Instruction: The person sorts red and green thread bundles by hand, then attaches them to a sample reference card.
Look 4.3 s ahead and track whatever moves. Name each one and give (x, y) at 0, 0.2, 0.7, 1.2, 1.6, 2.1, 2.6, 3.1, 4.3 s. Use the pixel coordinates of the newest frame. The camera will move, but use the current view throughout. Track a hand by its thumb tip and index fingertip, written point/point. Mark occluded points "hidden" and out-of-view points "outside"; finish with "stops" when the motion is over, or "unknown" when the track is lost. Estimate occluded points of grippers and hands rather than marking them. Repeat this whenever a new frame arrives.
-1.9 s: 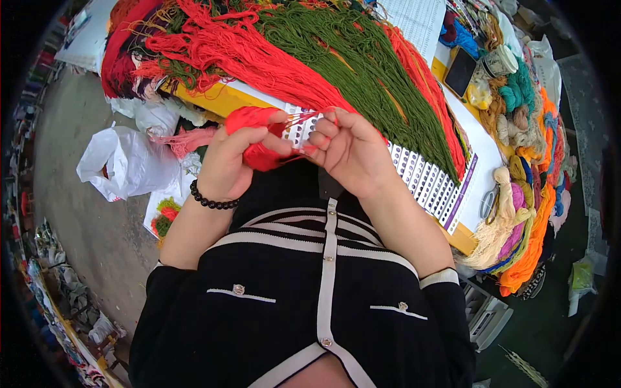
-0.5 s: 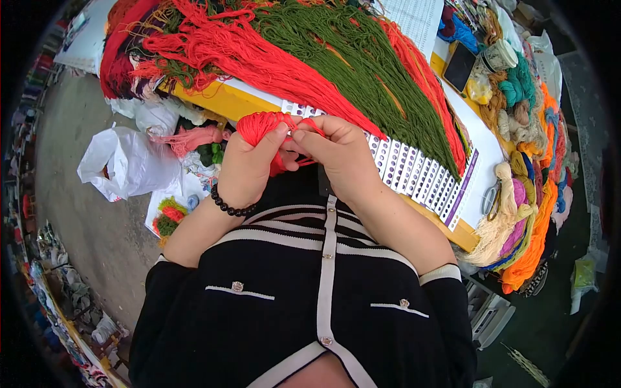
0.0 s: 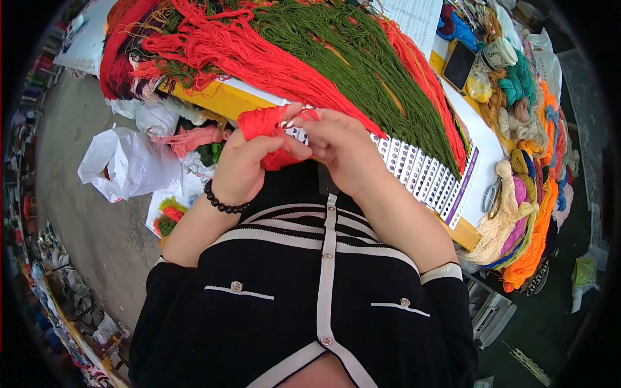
red thread bundle: (262, 126) (270, 129) (266, 130) (268, 130) (276, 130) (269, 131) (277, 134) (259, 147) (374, 175)
left hand: (279, 136)/(295, 110) (288, 142)/(300, 113) (281, 139)/(296, 118) (280, 135)/(295, 114) (294, 152)/(307, 115) (287, 143)/(303, 114) (300, 151)/(311, 117) (255, 128)/(269, 108) (385, 174)/(382, 194)
right hand: (311, 122)/(303, 124) (292, 132)/(289, 139) (299, 130)/(293, 134) (307, 124)/(299, 126) (298, 132)/(299, 143) (301, 128)/(300, 143) (300, 136)/(300, 141) (344, 106)/(334, 105) (409, 198)/(408, 186)

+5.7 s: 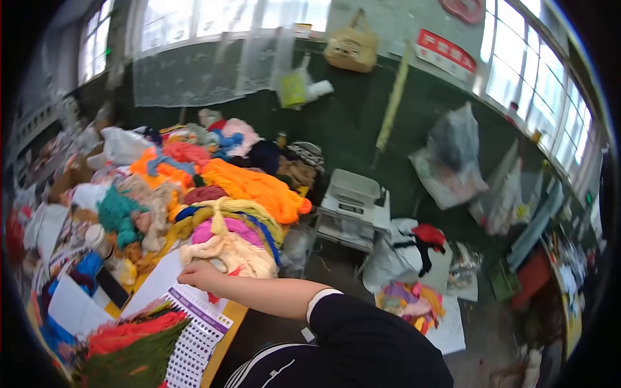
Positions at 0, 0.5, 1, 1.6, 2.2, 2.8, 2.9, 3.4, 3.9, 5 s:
small bunch of red threads: hidden (198, 283) (183, 317) (182, 323) (186, 337) (171, 374) (163, 380) outside hidden hidden

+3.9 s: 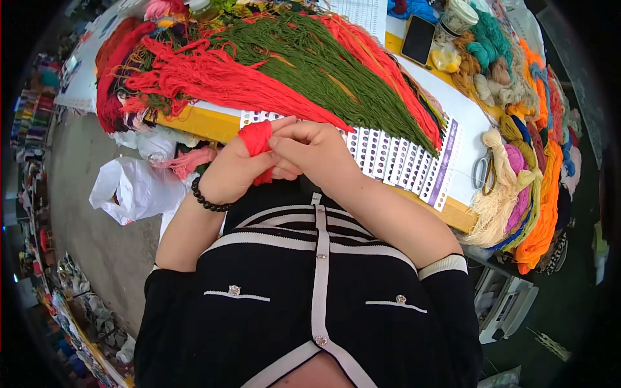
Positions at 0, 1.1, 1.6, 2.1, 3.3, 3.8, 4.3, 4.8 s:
red thread bundle: (256, 139) (227, 137) (245, 142) stops
left hand: (281, 151)/(289, 118) (243, 133)/(259, 119) (267, 153)/(280, 133) (260, 138)/(275, 134) (263, 150)/(277, 126) (263, 139)/(278, 132) (262, 145)/(273, 120) (254, 137)/(268, 126)
right hand: (278, 142)/(272, 149) (299, 114)/(285, 119) (270, 142)/(268, 149) (276, 140)/(275, 144) (272, 141)/(266, 140) (272, 142)/(268, 144) (269, 138)/(268, 146) (280, 137)/(280, 136)

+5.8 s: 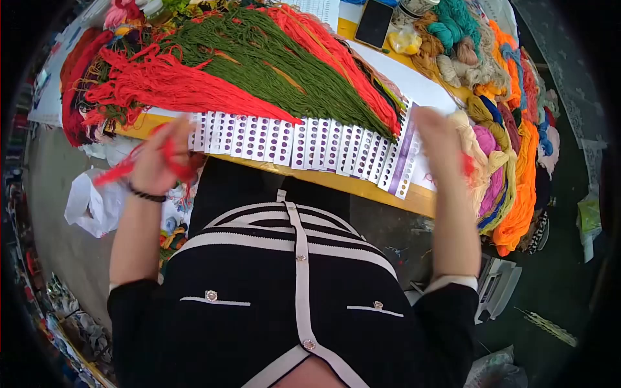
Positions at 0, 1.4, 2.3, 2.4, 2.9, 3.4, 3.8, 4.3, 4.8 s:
red thread bundle: (165, 153) (271, 100) (228, 118) (197, 107) (207, 125) (210, 138) (193, 136) (184, 135) (187, 141)
small bunch of red threads: (467, 165) (404, 143) (292, 115) (272, 106) hidden hidden hidden hidden hidden
left hand: (166, 125)/(181, 118) (306, 117)/(304, 108) (237, 77)/(246, 78) (199, 67)/(211, 65) (219, 119)/(239, 112) (231, 152)/(249, 122) (210, 142)/(227, 123) (200, 132)/(220, 116) (190, 127)/(214, 118)
right hand: (424, 118)/(421, 115) (329, 122)/(326, 124) (333, 120)/(330, 122) (335, 121)/(330, 121) (296, 125)/(296, 120) (236, 142)/(232, 148) (238, 136)/(234, 135) (238, 129)/(231, 126) (235, 131)/(233, 132)

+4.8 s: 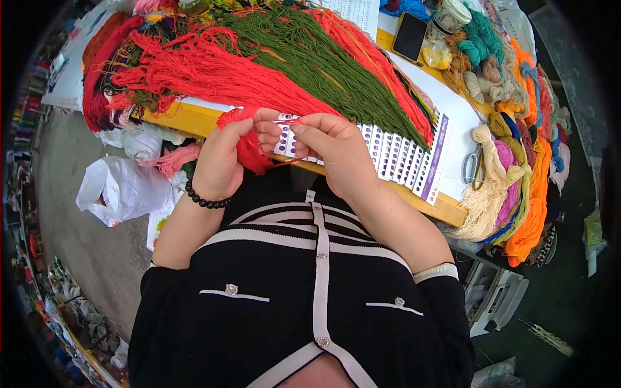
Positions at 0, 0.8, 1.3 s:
left hand: (248, 118)/(273, 112) (270, 142)/(286, 121) (272, 134)/(287, 124)
right hand: (299, 128)/(294, 128) (281, 130)/(277, 139) (288, 130)/(281, 133)

